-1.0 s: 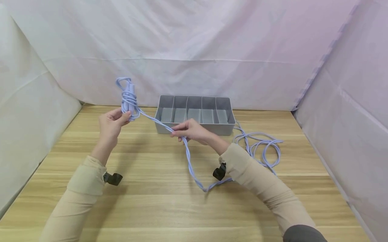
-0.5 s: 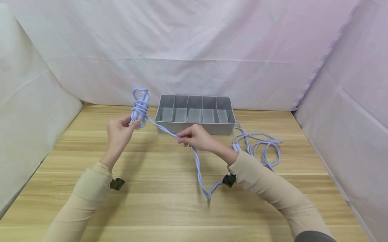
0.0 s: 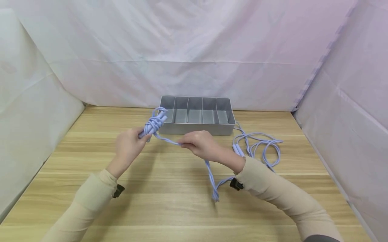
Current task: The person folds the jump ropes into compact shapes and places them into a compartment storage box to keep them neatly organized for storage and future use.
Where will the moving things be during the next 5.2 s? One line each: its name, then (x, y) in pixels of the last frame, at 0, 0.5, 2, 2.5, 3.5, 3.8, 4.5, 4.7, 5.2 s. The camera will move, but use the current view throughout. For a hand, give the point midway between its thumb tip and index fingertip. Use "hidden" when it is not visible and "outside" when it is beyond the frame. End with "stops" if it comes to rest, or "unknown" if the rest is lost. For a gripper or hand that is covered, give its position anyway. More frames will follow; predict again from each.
light blue jump rope: (154, 124) (172, 150) (189, 153) (183, 135) (175, 132) (167, 128) (156, 128) (157, 131) (167, 144)
left hand: (149, 133) (161, 160) (180, 161) (175, 143) (167, 139) (159, 136) (148, 139) (147, 142) (152, 153)
right hand: (180, 145) (185, 149) (188, 135) (187, 143) (181, 148) (183, 150) (188, 155) (190, 156) (191, 142)

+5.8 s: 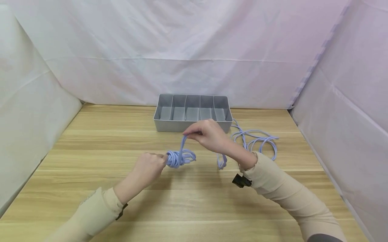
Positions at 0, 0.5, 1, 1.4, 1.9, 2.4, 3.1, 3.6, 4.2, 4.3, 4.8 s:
light blue jump rope: (176, 159) (182, 166) (186, 166) (191, 168) (194, 158) (193, 150) (181, 136) (176, 131) (163, 121) (159, 119) (158, 121)
left hand: (161, 161) (168, 170) (173, 170) (178, 171) (184, 163) (183, 154) (173, 142) (169, 139) (156, 129) (153, 127) (151, 130)
right hand: (185, 136) (186, 134) (185, 132) (185, 134) (185, 134) (184, 137) (182, 144) (180, 147) (186, 145) (188, 146) (191, 153)

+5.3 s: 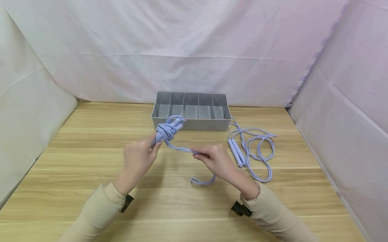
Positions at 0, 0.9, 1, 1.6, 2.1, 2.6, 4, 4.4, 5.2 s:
light blue jump rope: (166, 132) (181, 149) (183, 151) (191, 159) (195, 166) (199, 174) (190, 156) (184, 149) (173, 141)
left hand: (158, 142) (170, 159) (173, 160) (182, 164) (184, 170) (187, 177) (182, 162) (176, 155) (166, 148)
right hand: (192, 154) (192, 154) (193, 154) (197, 153) (196, 153) (196, 155) (189, 146) (186, 156) (191, 165)

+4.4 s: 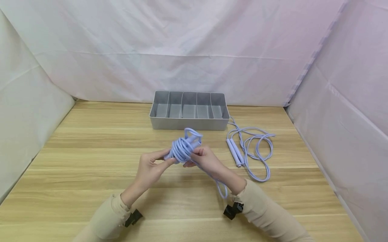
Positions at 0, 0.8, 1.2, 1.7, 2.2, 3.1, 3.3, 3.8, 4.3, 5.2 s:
light blue jump rope: (182, 149) (171, 141) (172, 142) (173, 143) (177, 152) (186, 175) (186, 179) (190, 187) (188, 169) (175, 150)
left hand: (174, 155) (164, 147) (164, 148) (165, 150) (172, 163) (176, 182) (176, 187) (180, 192) (183, 174) (169, 155)
right hand: (185, 156) (189, 165) (192, 167) (199, 171) (202, 158) (191, 165) (188, 169) (188, 170) (190, 154) (195, 152)

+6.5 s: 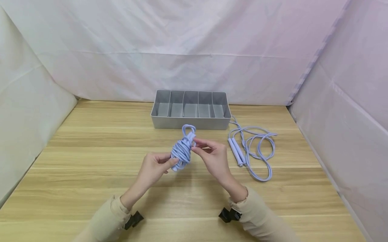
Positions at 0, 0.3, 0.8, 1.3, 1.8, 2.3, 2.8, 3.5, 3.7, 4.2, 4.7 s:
light blue jump rope: (182, 151) (182, 152) (181, 151) (181, 150) (180, 147) (179, 144) (178, 147) (178, 151) (177, 149) (176, 147) (179, 143)
left hand: (178, 159) (179, 160) (179, 160) (178, 159) (176, 162) (178, 158) (176, 157) (172, 157) (171, 157) (170, 155) (172, 151)
right hand: (193, 145) (190, 144) (189, 144) (188, 143) (188, 146) (190, 140) (190, 141) (189, 141) (187, 140) (185, 139) (188, 135)

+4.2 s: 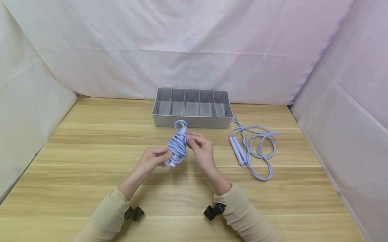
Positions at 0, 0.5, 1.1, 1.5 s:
light blue jump rope: (178, 146) (180, 142) (183, 128) (192, 120)
left hand: (171, 153) (174, 150) (179, 136) (188, 129)
right hand: (186, 137) (189, 134) (190, 130) (195, 126)

